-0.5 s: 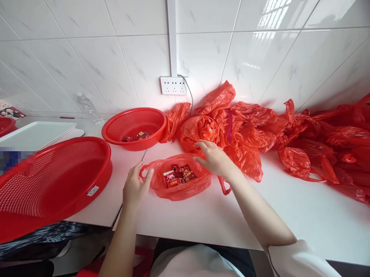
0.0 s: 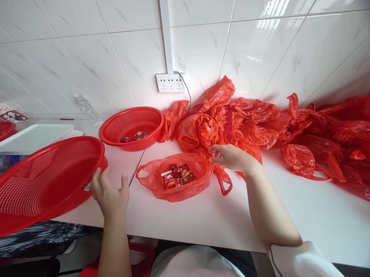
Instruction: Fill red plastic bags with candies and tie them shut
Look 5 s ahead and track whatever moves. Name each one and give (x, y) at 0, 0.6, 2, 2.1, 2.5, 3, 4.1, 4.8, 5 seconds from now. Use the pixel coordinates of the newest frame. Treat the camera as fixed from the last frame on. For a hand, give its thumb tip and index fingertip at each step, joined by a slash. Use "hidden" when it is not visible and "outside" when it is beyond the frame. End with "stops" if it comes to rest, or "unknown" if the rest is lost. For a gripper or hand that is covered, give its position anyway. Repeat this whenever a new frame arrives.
red plastic bag: (176, 176) (182, 161) (184, 159) (184, 157) (190, 161) (196, 158) (200, 166) (211, 185) hidden
left hand: (127, 175)/(113, 167) (136, 134)/(136, 126) (188, 131)/(197, 129) (186, 130)/(195, 128) (192, 135)/(196, 143) (194, 132)/(202, 124) (187, 177)/(189, 154) (186, 173)/(189, 162) (181, 165)/(183, 161)
right hand: (212, 158)/(209, 156) (226, 122)/(226, 115) (215, 133)/(213, 134) (211, 149)/(208, 150) (200, 151)/(190, 141) (194, 140)/(193, 141) (206, 156)/(205, 141) (210, 168)/(211, 172) unknown

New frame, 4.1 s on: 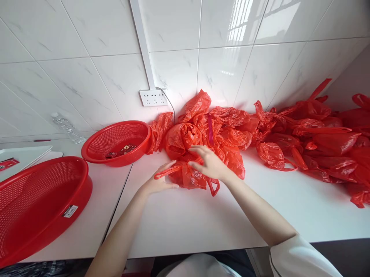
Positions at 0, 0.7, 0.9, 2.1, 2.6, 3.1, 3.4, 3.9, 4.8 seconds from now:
red plastic colander basket: (116, 143) (116, 143) (116, 143) (116, 143) (116, 143) (116, 143) (116, 143) (116, 143) (121, 134)
red plastic bag: (187, 174) (199, 190) hidden hidden hidden hidden hidden hidden hidden
red plastic bag: hidden hidden hidden (174, 165) (163, 178) (178, 171) (169, 169) (172, 186) (171, 181)
bunch of wrapped candies: (120, 152) (120, 152) (120, 152) (120, 152) (120, 152) (120, 152) (120, 152) (120, 152) (129, 144)
left hand: (177, 186)/(177, 164) (176, 182)/(178, 172) (171, 175)/(173, 171) unknown
right hand: (192, 163)/(190, 150) (197, 175)/(198, 178) unknown

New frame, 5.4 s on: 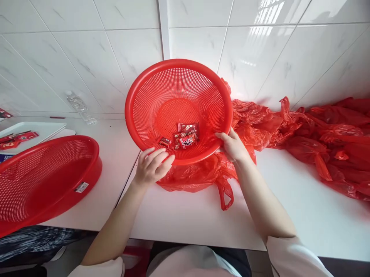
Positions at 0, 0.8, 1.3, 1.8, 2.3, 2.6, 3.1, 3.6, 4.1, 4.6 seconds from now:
red plastic colander basket: (44, 182) (44, 182) (44, 182) (44, 182) (25, 190) (33, 182) (61, 163) (113, 133) stops
red plastic colander basket: (179, 112) (190, 109) (181, 119) (209, 77) (263, 70) (230, 90) (149, 142) outside outside (47, 191)
bunch of wrapped candies: (182, 137) (197, 138) (191, 153) (187, 170) stops
bunch of wrapped candies: hidden hidden hidden (80, 160) (76, 162) (80, 159) (81, 158) (128, 132) stops
left hand: (168, 161)/(172, 158) (160, 160)/(161, 161) (159, 160)/(156, 163) (161, 159)/(161, 155) (93, 173)/(81, 175) (102, 169)/(95, 171) (114, 160)/(108, 160) unknown
right hand: (216, 134)/(217, 128) (231, 132)/(234, 120) (231, 135)/(234, 122) (249, 126)/(258, 119) (291, 125)/(297, 108) unknown

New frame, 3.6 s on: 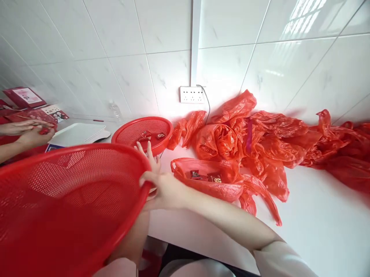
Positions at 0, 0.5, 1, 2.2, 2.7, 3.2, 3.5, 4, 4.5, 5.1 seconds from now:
red plastic colander basket: (66, 208) (65, 197) (98, 174) stops
red plastic bag: (207, 178) (207, 178) (207, 178) (206, 166) (208, 171) (218, 171) (216, 176) (213, 184) (210, 186) (211, 190)
right hand: (136, 214)/(141, 189) (104, 204)/(115, 187) (152, 189)/(158, 182) (232, 145)/(219, 136) (229, 164)/(225, 165) (225, 149)/(215, 137) (231, 150)/(223, 145) (259, 172)/(251, 167) (210, 183)/(212, 170) (218, 182)/(220, 184)

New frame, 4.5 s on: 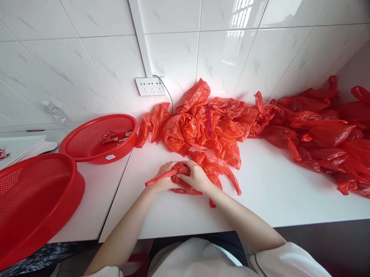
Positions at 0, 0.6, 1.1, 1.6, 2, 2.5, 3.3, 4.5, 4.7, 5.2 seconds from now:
red plastic bag: hidden hidden hidden (262, 118) (267, 116) (275, 109) (174, 169) (177, 165) (170, 168) (176, 169)
left hand: (186, 185)/(183, 165) (182, 183)/(183, 174) (175, 171)/(177, 172) (176, 172)/(178, 174) (175, 171)/(177, 174) (177, 170)/(179, 171) (144, 165)/(143, 164) (152, 158)/(145, 161) (140, 157)/(134, 161) (172, 166)/(177, 168)
right hand: (179, 175)/(180, 163) (184, 173)/(186, 175) unknown

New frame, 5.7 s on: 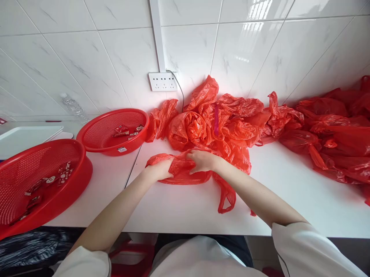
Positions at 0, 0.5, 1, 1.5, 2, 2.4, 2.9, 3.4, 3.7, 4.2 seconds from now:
red plastic colander basket: (113, 132) (113, 132) (113, 132) (115, 128) (141, 103) (170, 115) (177, 115) (171, 122) (163, 129) (209, 77)
red plastic bag: (179, 169) (175, 168) (162, 167) (167, 169) (172, 169) (172, 169) (179, 174) (182, 173) stops
bunch of wrapped candies: (128, 132) (128, 132) (128, 132) (130, 128) (156, 114) (181, 140) (190, 137) (181, 154) (179, 166) (179, 166)
right hand: (194, 173)/(189, 162) (192, 174)/(180, 156) (182, 169)/(182, 166) (184, 166)/(183, 166) (183, 138)/(182, 132) (201, 140)/(202, 137) (210, 142)/(210, 137) (212, 144)/(212, 137) (214, 148)/(218, 129) (228, 132)/(229, 126)

